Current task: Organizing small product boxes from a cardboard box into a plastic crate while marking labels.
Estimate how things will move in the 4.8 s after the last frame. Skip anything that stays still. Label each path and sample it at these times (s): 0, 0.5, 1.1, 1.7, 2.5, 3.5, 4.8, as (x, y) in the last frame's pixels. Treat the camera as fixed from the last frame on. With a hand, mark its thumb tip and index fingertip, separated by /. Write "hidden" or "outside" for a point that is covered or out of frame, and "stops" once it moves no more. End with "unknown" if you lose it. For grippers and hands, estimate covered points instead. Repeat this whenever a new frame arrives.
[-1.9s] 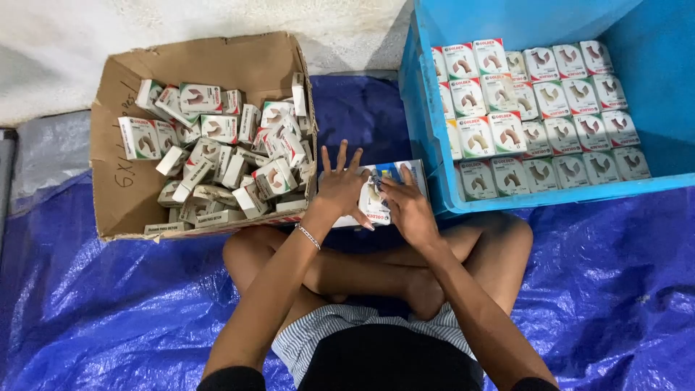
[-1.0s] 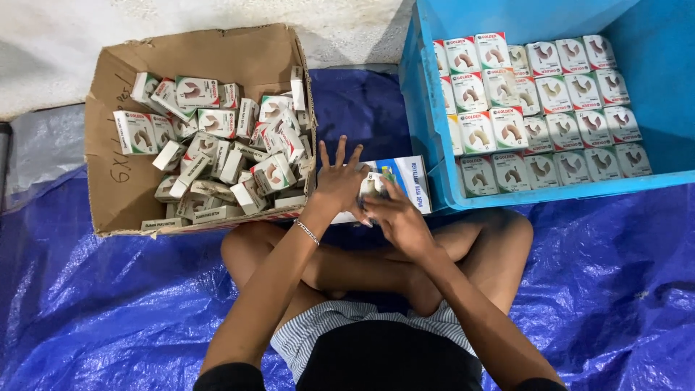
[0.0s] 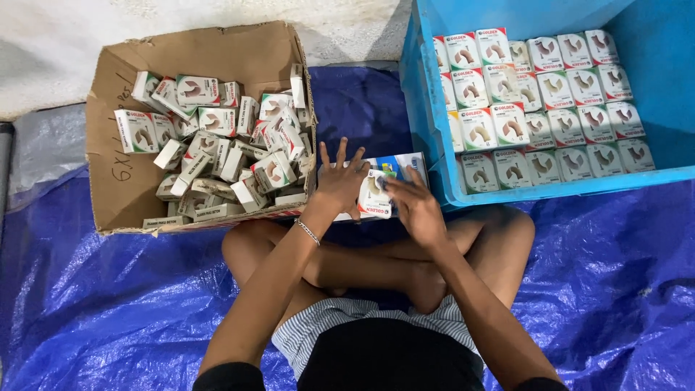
small white product box with red and green corners: (375, 195) (376, 192) (377, 196) (384, 192) (373, 180) (367, 197) (371, 193)
dark blue patterned cloth: (386, 184) (378, 210) (395, 194) (405, 225) (399, 208) (382, 189) (378, 202)
left hand: (357, 221)/(366, 165) (361, 223)/(367, 167) (369, 222)/(366, 166) (376, 217)/(379, 170) (362, 156)/(363, 161) (357, 220)/(363, 169) (361, 222)/(357, 165)
right hand: (390, 195)/(386, 192) (378, 220)/(373, 213) (384, 196)/(390, 176) (405, 218)/(403, 197) (401, 197)/(399, 183) (382, 189)/(375, 177) (372, 204)/(369, 197)

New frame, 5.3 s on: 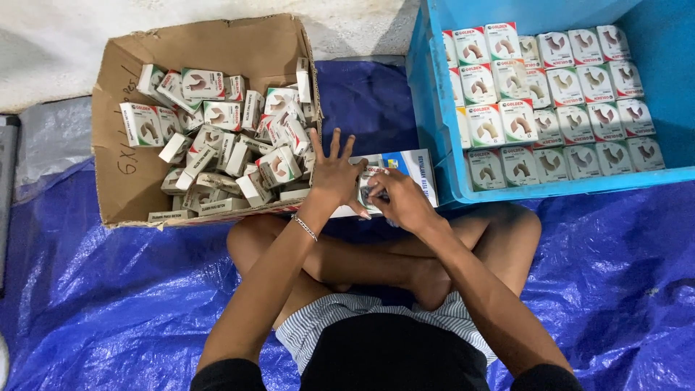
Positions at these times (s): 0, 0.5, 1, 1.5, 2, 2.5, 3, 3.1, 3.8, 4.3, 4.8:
dark blue patterned cloth: (378, 192) (378, 184) (383, 178) (386, 176) (392, 182) (381, 169) (370, 189) (377, 199) (371, 193) (374, 179) (379, 174)
right hand: (372, 199)/(367, 185) (371, 190)/(370, 177) (370, 176)/(373, 167) (373, 179)/(378, 170) (386, 184)/(388, 178) (392, 146)/(390, 137) (361, 204)/(366, 182) (367, 211)/(366, 194) (369, 204)/(367, 185) (366, 184)/(378, 160) (373, 174)/(382, 155)

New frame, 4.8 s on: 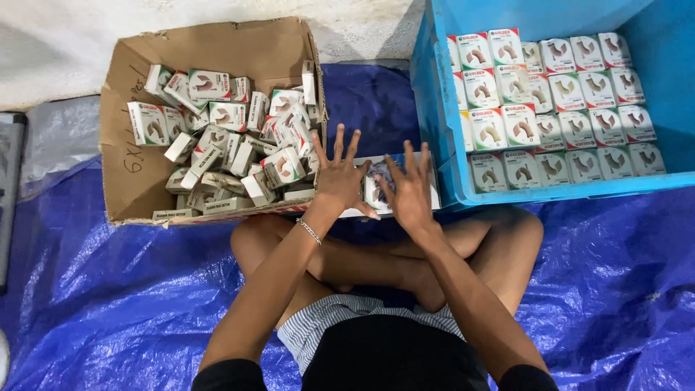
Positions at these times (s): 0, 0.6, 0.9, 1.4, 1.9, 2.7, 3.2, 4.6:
dark blue patterned cloth: (382, 176) (391, 179) (375, 201) (385, 175) (394, 179) (380, 185) (397, 177) (379, 188)
right hand: (377, 176)/(386, 157) (383, 172)/(390, 159) (365, 203)/(369, 188) (379, 178)/(382, 163) (388, 181)/(392, 169) (373, 186)/(377, 173) (390, 175)/(395, 164) (375, 189)/(378, 175)

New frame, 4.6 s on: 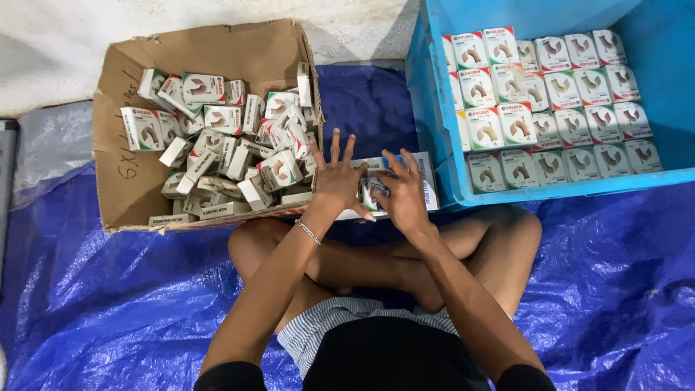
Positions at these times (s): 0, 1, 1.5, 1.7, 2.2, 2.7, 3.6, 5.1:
small white product box with red and green corners: (376, 191) (377, 190) (379, 190) (380, 191) (378, 191) (377, 190) (380, 190) (400, 165)
dark blue patterned cloth: (377, 189) (379, 192) (394, 208) (395, 179) (384, 203) (375, 195) (394, 202) (388, 176)
left hand: (370, 219)/(364, 166) (370, 216)/(365, 166) (369, 218)/(366, 168) (369, 217)/(366, 167) (369, 218)/(365, 167) (371, 216)/(364, 166) (370, 217)/(365, 167) (390, 199)/(390, 135)
right hand: (372, 190)/(375, 177) (377, 199)/(378, 185) (383, 208)/(386, 198) (388, 180)/(393, 169) (377, 210)/(379, 195) (367, 197)/(370, 182) (383, 207)/(386, 192) (411, 206)/(409, 124)

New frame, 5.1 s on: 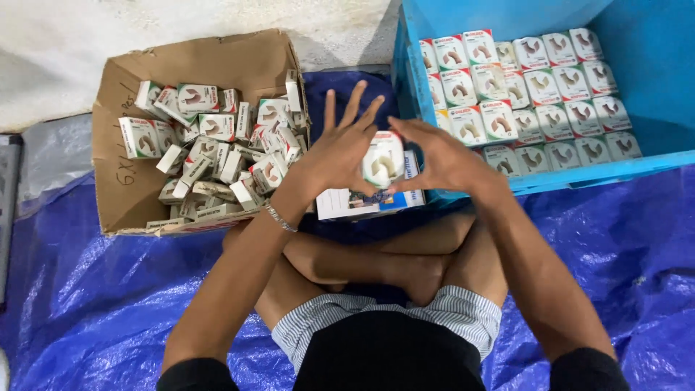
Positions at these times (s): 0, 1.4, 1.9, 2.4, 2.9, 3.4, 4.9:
small white product box with red and green corners: (382, 159) (460, 164) (459, 168) hidden hidden hidden hidden
left hand: (375, 193)/(373, 132) (440, 176)/(450, 145) (433, 161)/(449, 146) (445, 160)/(445, 157) (465, 161)/(456, 148) (414, 161)/(400, 147) (295, 168)/(285, 135)
right hand: (393, 197)/(388, 119) (465, 181)/(459, 157) (450, 173)/(457, 149) (457, 165)/(461, 155) (468, 165)/(474, 159) (407, 151)/(424, 159) (294, 157)/(271, 116)

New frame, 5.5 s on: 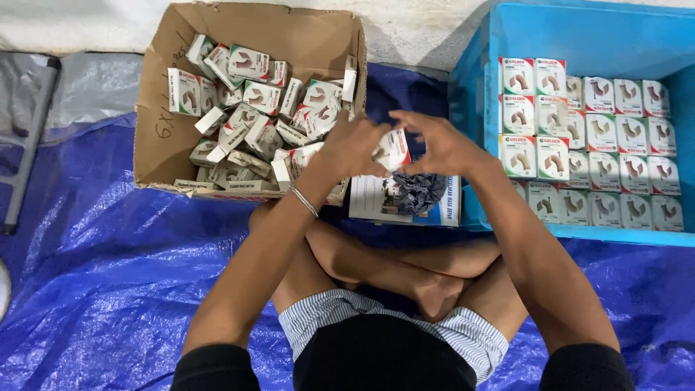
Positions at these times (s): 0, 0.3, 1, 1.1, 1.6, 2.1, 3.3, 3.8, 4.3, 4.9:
dark blue patterned cloth: (418, 192) (418, 192) (432, 171) (434, 170) (405, 180) (412, 186) (418, 187) (408, 207) (394, 198) (405, 187)
small white product box with red and green corners: (392, 150) (396, 178) (395, 196) (395, 195) (399, 197) (400, 190) (402, 196) stops
left hand: (385, 173)/(387, 133) (395, 196)/(391, 157) (382, 210)/(391, 165) (377, 211)/(386, 172) (388, 210)/(392, 166) (389, 221)/(393, 163) (391, 220)/(397, 170) stops
right hand: (404, 173)/(391, 112) (409, 198)/(402, 131) (434, 186)/(433, 162) (437, 184)/(433, 160) (401, 192)/(404, 174) (407, 193)/(415, 177) (413, 191)/(421, 177) (396, 213)/(409, 202) (387, 204)/(398, 192) (404, 190)/(405, 176)

